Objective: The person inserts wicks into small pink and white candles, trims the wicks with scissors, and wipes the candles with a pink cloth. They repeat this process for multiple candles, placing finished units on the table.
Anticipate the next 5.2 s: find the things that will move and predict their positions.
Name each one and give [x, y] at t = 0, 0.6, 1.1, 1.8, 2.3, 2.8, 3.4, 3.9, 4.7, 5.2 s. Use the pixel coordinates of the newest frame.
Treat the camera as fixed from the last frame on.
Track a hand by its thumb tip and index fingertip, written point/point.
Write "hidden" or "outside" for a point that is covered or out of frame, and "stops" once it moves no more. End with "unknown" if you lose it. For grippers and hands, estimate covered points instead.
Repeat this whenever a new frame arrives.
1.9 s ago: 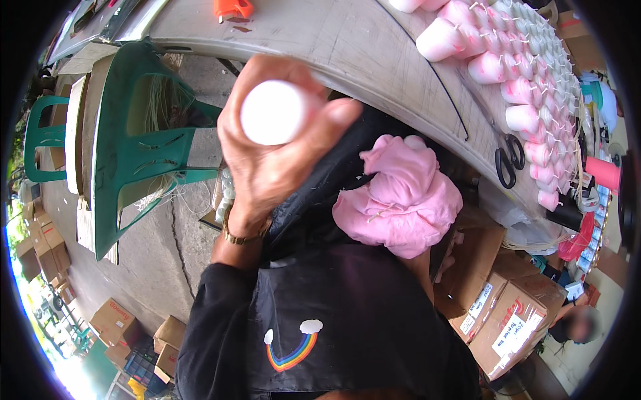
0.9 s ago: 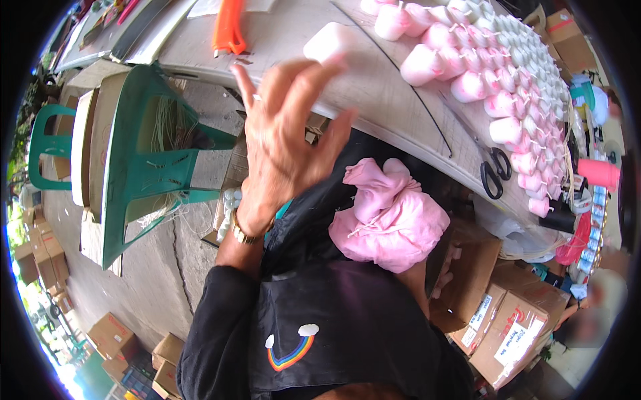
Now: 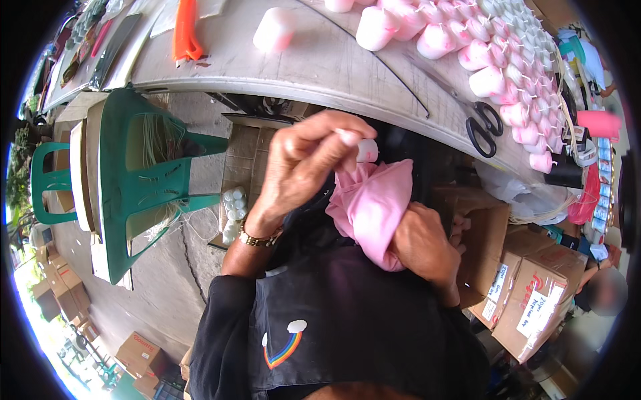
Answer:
white wick string: [386, 173] [397, 151] [388, 155] [390, 155] hidden hidden [391, 159] [388, 154] [388, 160] [384, 152]
left hand: [355, 138]/[368, 129] [377, 164]/[383, 144] [383, 162]/[388, 151] [380, 159]/[382, 161] [379, 161]/[373, 162] [377, 164]/[380, 154] [376, 164]/[376, 156] [380, 157]/[381, 159] [369, 158]/[369, 155] [358, 147]/[356, 147]
right hand: [385, 225]/[381, 213] [419, 144]/[419, 143] [389, 163]/[394, 164] [391, 160]/[393, 150] [390, 158]/[383, 147] [393, 157]/[390, 151] [392, 158]/[391, 153] [384, 162]/[390, 153] [407, 159]/[408, 160] [408, 162]/[413, 163]

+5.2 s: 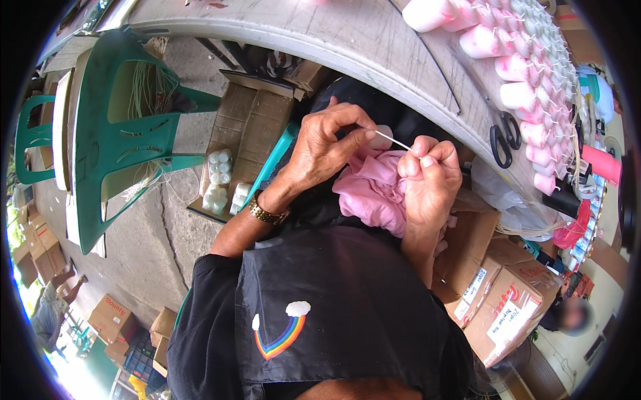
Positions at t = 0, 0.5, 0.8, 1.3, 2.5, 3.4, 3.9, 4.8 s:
pink cloth: [373, 190] [368, 193] [396, 202] [413, 203] [424, 210] [398, 203] [415, 189] [409, 175]
white wick string: [395, 141] [399, 128] hidden hidden hidden [485, 158] [429, 131] hidden
left hand: [371, 131]/[369, 131] [375, 128]/[372, 120] [399, 184]/[403, 164] [418, 149]/[420, 127] [451, 174]/[468, 169] [492, 126]/[501, 150] [383, 174]/[424, 152] [382, 190]/[402, 152]
right hand: [423, 158]/[428, 160] [390, 175]/[398, 166] [456, 181]/[443, 172] [459, 215]/[439, 179] [391, 168]/[425, 135] [361, 175]/[384, 140] [401, 176]/[410, 160] [393, 178]/[410, 165]

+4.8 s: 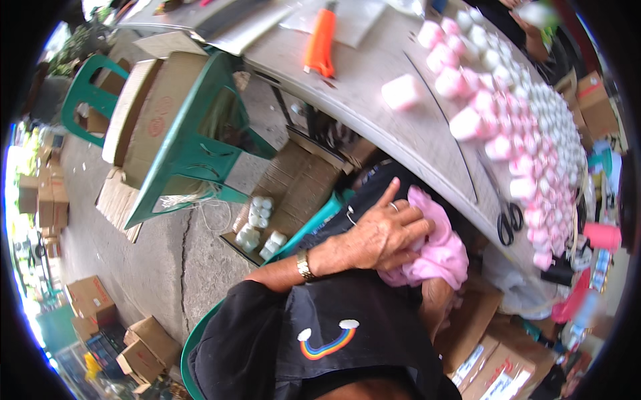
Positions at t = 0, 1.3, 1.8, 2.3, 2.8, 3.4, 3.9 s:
pink and white candle: hidden [400, 265] [404, 224] [408, 248] [421, 241] [416, 253] [412, 258]
pink cloth: [433, 245] [442, 252] [441, 256] [447, 252] [449, 251] [446, 255] [444, 261]
white wick string: hidden hidden [458, 217] [466, 249] [474, 249] [484, 262] [477, 277]
left hand: [408, 257]/[429, 229] [433, 253]/[421, 266] [420, 198]/[424, 224] [431, 226]/[433, 243] [431, 246]/[437, 234] [427, 277]/[430, 269] [418, 283]/[421, 278]
right hand: [418, 250]/[432, 241] [425, 255]/[434, 238] [436, 245]/[448, 231] [461, 257]/[455, 236] [450, 258]/[455, 238] [449, 251]/[464, 238] [430, 253]/[442, 241]

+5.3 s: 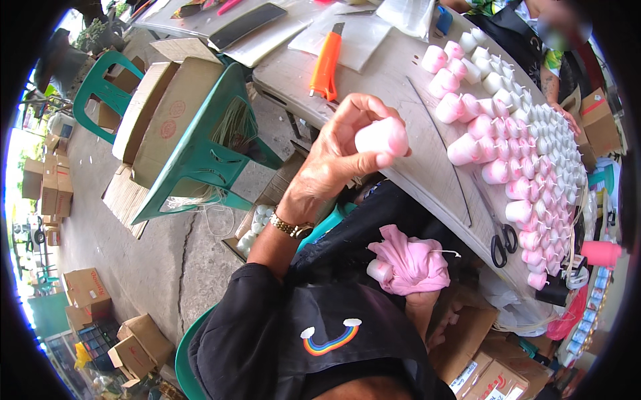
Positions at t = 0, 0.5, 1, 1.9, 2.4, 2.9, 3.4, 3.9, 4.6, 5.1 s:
pink and white candle: [382, 139] [397, 93] stops
pink and white candle: [380, 271] [379, 271] [390, 267] [376, 297] [383, 298] [399, 268] [401, 259] [429, 291] [426, 284] [424, 279]
pink cloth: [413, 262] [414, 263] [421, 260] [425, 294] [421, 289] [430, 272] [431, 283] [443, 258] [419, 264] [419, 264]
white wick string: [449, 252] [450, 253] [459, 257] [450, 324] [461, 306] [443, 285] [424, 263] [435, 265] [456, 268] [434, 263]
left hand: [393, 159]/[386, 106] [403, 109]/[397, 84] [392, 277]/[407, 255] [380, 311]/[389, 296] [382, 320]/[396, 300] [409, 292]/[414, 261] [413, 276]/[415, 253] [439, 312]/[441, 283] [470, 358]/[492, 337] [426, 306]/[432, 266]
right hand: [409, 256]/[409, 249] [405, 259]/[408, 244] [447, 256]/[438, 242] [447, 285]/[440, 264] [424, 280]/[428, 263] [418, 283]/[432, 270] [416, 301]/[429, 276] [438, 291]/[449, 274] [499, 258]/[504, 237] [485, 248]/[498, 229]

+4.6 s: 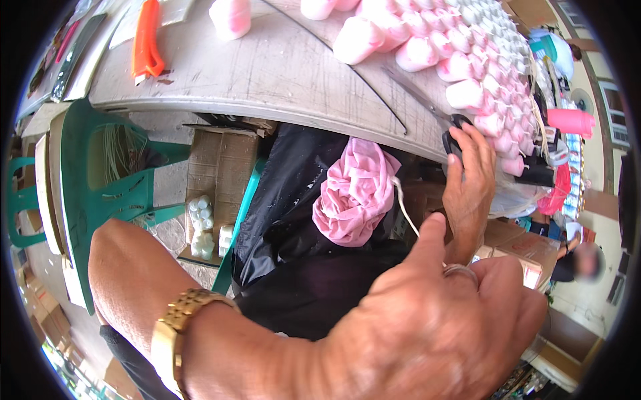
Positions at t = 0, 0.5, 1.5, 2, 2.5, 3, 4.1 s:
pink and white candle: [374, 234] [371, 224] [339, 193] [337, 188] [326, 185] [323, 183] [329, 206]
black-handled scissors: [444, 119] [444, 119] [444, 119] [444, 119] [444, 119] [444, 119] [470, 184]
thin metal rod: [346, 62] [346, 62] [499, 24] [542, 26] outside [437, 7] [458, 43]
white wick string: [405, 208] [377, 198] [350, 189] [349, 191] [348, 193] [347, 194] [378, 173]
left hand: [465, 330]/[488, 295] [389, 256]/[376, 203] [350, 184]/[343, 188] [342, 178]/[343, 181] [329, 177]/[343, 176] [328, 171]/[340, 176] [295, 188]/[373, 156]
right hand: [460, 156]/[458, 130] [438, 151]/[447, 124] [537, 82]/[541, 71] [533, 57]/[529, 49] [468, 75]/[466, 59] [494, 78]/[494, 61] [450, 190]/[456, 164]

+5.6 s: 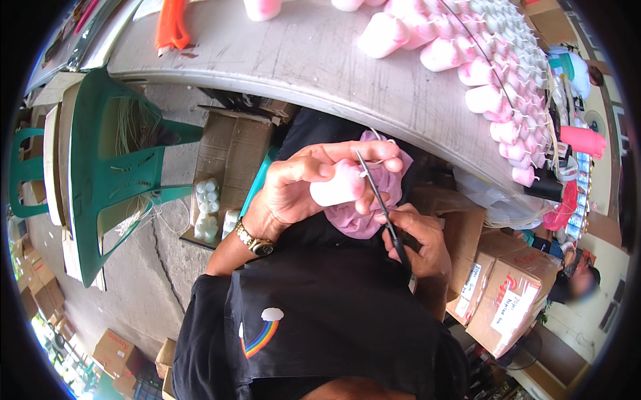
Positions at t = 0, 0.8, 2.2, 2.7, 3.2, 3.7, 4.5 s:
pink and white candle: [338, 184] [332, 161] hidden hidden hidden hidden hidden
black-handled scissors: [386, 215] [470, 147] [465, 118] stops
white wick string: [377, 150] [361, 117] [385, 155] [383, 148] [368, 155] [381, 171] [400, 198]
left hand: [322, 173]/[395, 154] [336, 177]/[366, 104] [373, 150]/[403, 146] [371, 164]/[395, 161] [374, 177]/[393, 173] [388, 156]/[404, 159] [371, 137]/[392, 147]
right hand: [386, 254]/[383, 216] [465, 178]/[477, 144] [437, 394]/[446, 380] outside/[442, 389] outside/[450, 392] [521, 389]/[549, 366] [383, 193]/[390, 162]

